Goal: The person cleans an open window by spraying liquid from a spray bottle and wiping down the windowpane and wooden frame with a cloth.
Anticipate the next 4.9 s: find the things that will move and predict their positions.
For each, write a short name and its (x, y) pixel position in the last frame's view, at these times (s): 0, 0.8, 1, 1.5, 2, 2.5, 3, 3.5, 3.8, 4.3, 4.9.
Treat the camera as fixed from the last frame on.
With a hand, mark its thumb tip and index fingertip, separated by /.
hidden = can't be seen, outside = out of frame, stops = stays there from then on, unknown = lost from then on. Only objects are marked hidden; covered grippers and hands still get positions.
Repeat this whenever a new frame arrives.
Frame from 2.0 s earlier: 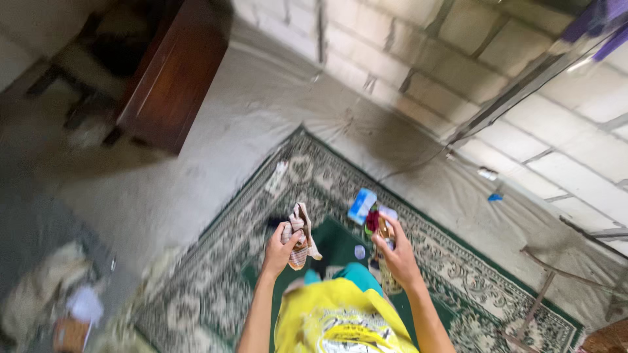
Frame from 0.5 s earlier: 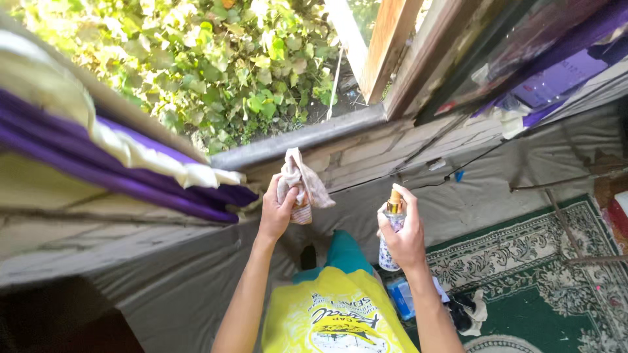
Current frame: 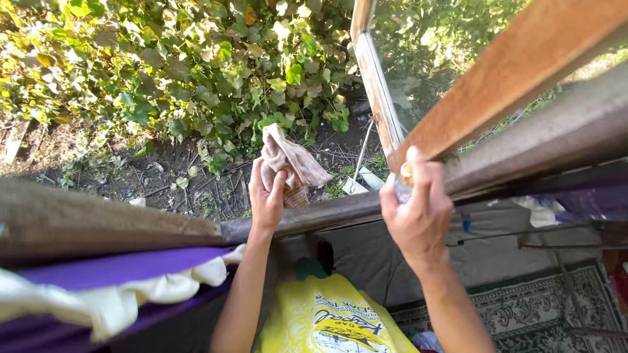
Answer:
white and orange checked cloth: (287, 165) (290, 65) (312, 51) outside (415, 45) outside (421, 13) (385, 39) outside (380, 59) (341, 58)
small spray bottle with gold cap: (405, 182) (432, 27) (394, 77) (366, 140) (350, 130) (349, 124) (355, 126) (361, 121) (355, 125) (356, 124) outside
left hand: (283, 170)/(276, 157) (283, 64)/(280, 59) (307, 53)/(304, 50) outside (414, 71)/(422, 54) outside (433, 38)/(448, 19) (397, 75)/(408, 54) outside (384, 86)/(399, 69) (338, 77)/(343, 52)
right hand: (392, 176)/(413, 147) (425, 18)/outside (378, 77)/(405, 49) (354, 143)/(362, 122) (339, 134)/(345, 114) (337, 129)/(347, 108) (343, 130)/(354, 107) (347, 125)/(362, 100) (343, 129)/(354, 106) (344, 128)/(355, 104) outside

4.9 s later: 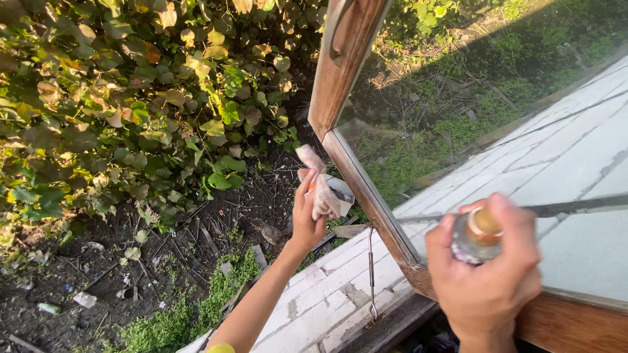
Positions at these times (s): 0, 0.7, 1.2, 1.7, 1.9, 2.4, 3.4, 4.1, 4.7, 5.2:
white and orange checked cloth: (321, 186) (375, 74) (353, 159) (405, 194) (386, 169) (453, 215) (414, 219) (299, 189) (407, 190) (341, 119)
small spray bottle with gold cap: (477, 237) (369, 291) (364, 292) (368, 295) (373, 294) (370, 294) (366, 304) (435, 259) (362, 311) (365, 305)
left hand: (323, 207)/(322, 183) (384, 101)/(382, 57) (369, 185)/(373, 157) (417, 220)/(439, 227) (401, 196)/(416, 177) (466, 221)/(510, 246) (424, 232)/(452, 256) (304, 196)/(299, 178) (426, 226)/(441, 216) (353, 142)/(346, 115)
right hand: (441, 221)/(495, 210) (356, 296)/(365, 262) (350, 299)/(354, 267) (354, 304)/(358, 267) (359, 303)/(365, 266) (356, 304)/(358, 267) (350, 301)/(364, 286) (420, 245)/(443, 225) (353, 311)/(353, 281) (353, 308)/(353, 277)

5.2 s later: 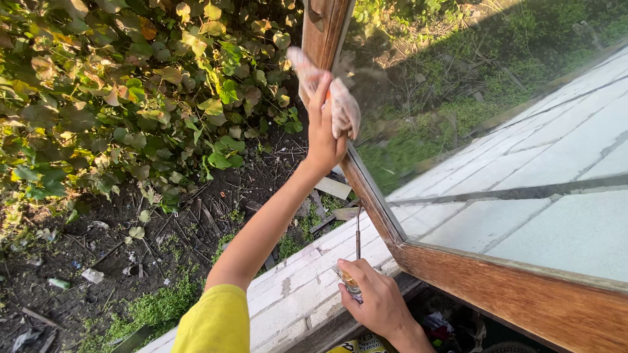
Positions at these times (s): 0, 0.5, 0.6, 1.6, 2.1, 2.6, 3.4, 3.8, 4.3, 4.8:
white and orange checked cloth: (332, 96) (405, 149) (421, 215) (336, 99) (407, 170) (330, 147) (325, 138) outside (358, 116) (409, 199)
small spray bottle with gold cap: (352, 285) (345, 289) (345, 289) (364, 276) (357, 278) (391, 266) (433, 270) (348, 273) (353, 275) (362, 282)
left hand: (344, 121)/(337, 92) (418, 196)/(435, 189) (425, 237)/(449, 252) (362, 144)/(367, 127) (429, 182)/(453, 199) (333, 169)/(338, 147) (330, 160)/(328, 134) (422, 55)/outside (379, 145)/(379, 120) (430, 211)/(446, 231)
right hand: (341, 288)/(341, 258) (334, 291)/(332, 263) (334, 291)/(333, 264) (349, 275)/(356, 249) (344, 279)/(349, 252) (374, 252)/(398, 240) (409, 257)/(446, 243) (338, 275)/(344, 246) (341, 278)/(347, 248) (346, 284)/(357, 257)

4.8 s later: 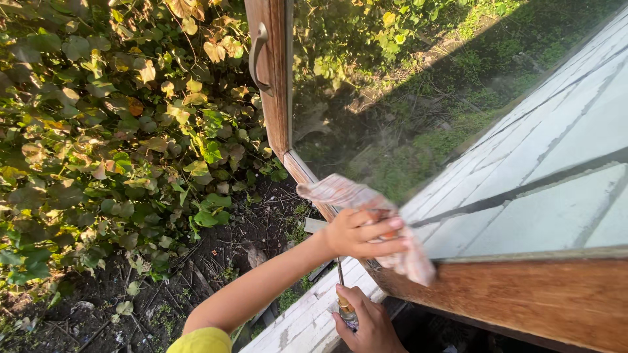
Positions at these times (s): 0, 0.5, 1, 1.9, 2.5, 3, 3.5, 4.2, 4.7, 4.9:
white and orange checked cloth: (373, 221) (421, 201) (298, 155) (307, 194) (307, 192) (378, 209) (316, 164) (294, 124) (322, 120) (364, 184)
small spray bottle with gold cap: (348, 311) (360, 316) (365, 310) (385, 303) (402, 285) (344, 314) (359, 302) (369, 293) (370, 296) (372, 300)
left hand: (394, 230)/(407, 245) (423, 200)/(459, 221) (314, 167)/(296, 140) (315, 216)/(317, 203) (314, 211)/(311, 189) (389, 240)/(412, 240) (329, 192)/(327, 162) (315, 154)/(308, 117) (339, 150)/(342, 120) (385, 219)/(400, 208)
right hand: (335, 315)/(340, 285) (347, 320)/(354, 290) (352, 313)/(360, 282) (365, 292)/(384, 276) (378, 273)/(416, 251) (333, 320)/(338, 288) (342, 299)/(359, 276) (352, 292)/(377, 279) (352, 294)/(377, 281) (354, 298)/(381, 289)

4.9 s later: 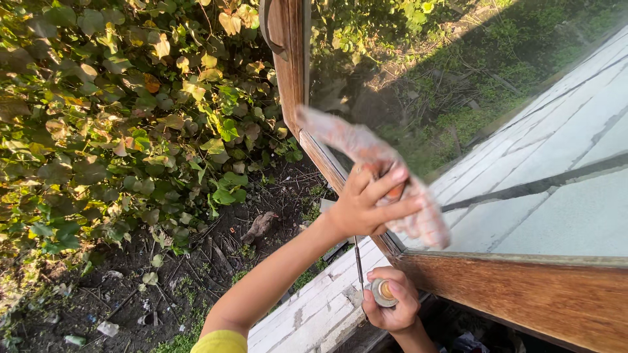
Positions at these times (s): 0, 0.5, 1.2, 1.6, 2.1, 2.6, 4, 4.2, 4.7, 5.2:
white and orange checked cloth: (381, 172) (317, 110) (335, 139) (366, 212) (303, 226) (330, 222) outside outside outside outside
small spray bottle with gold cap: (385, 292) (397, 303) (403, 313) (414, 322) (431, 320) outside outside outside outside outside
left hand: (401, 210)/(419, 198) (331, 133)/(325, 97) (353, 164)/(350, 134) (382, 237)/(390, 223) (299, 232)/(298, 213) (311, 230)/(316, 217) outside outside outside outside
right hand: (366, 289)/(395, 282) (379, 299)/(412, 291) (384, 308)/(419, 301) (392, 307)/(430, 313) (409, 314)/(453, 288) outside outside outside outside outside/(356, 349)

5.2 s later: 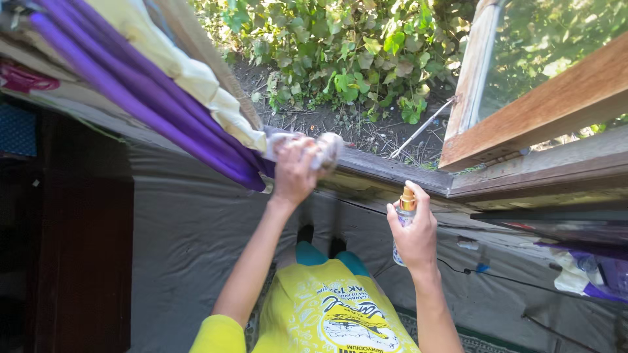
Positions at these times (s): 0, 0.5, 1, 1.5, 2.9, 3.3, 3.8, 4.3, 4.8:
white and orange checked cloth: (309, 149) (376, 179) (379, 185) (309, 164) (340, 116) (321, 85) (315, 88) (330, 110) (296, 131)
small spray bottle with gold cap: (404, 226) (438, 282) (437, 285) (411, 265) (409, 174) (386, 93) (381, 63) (396, 105) (407, 174)
left hand: (314, 163)/(315, 147) (403, 208)/(409, 186) (399, 212)/(406, 191) (333, 181)/(333, 166) (347, 125)/(344, 110) (317, 97)/(311, 83) (312, 97)/(306, 85) (323, 111)/(321, 103) (308, 147)/(301, 132)
right hand: (390, 207)/(409, 184) (426, 260)/(448, 241) (425, 262)/(448, 242) (398, 245)/(416, 223) (398, 161)/(422, 128) (380, 93)/(389, 67) (376, 66)/(387, 37) (384, 90)/(405, 67) (399, 160)/(420, 136)

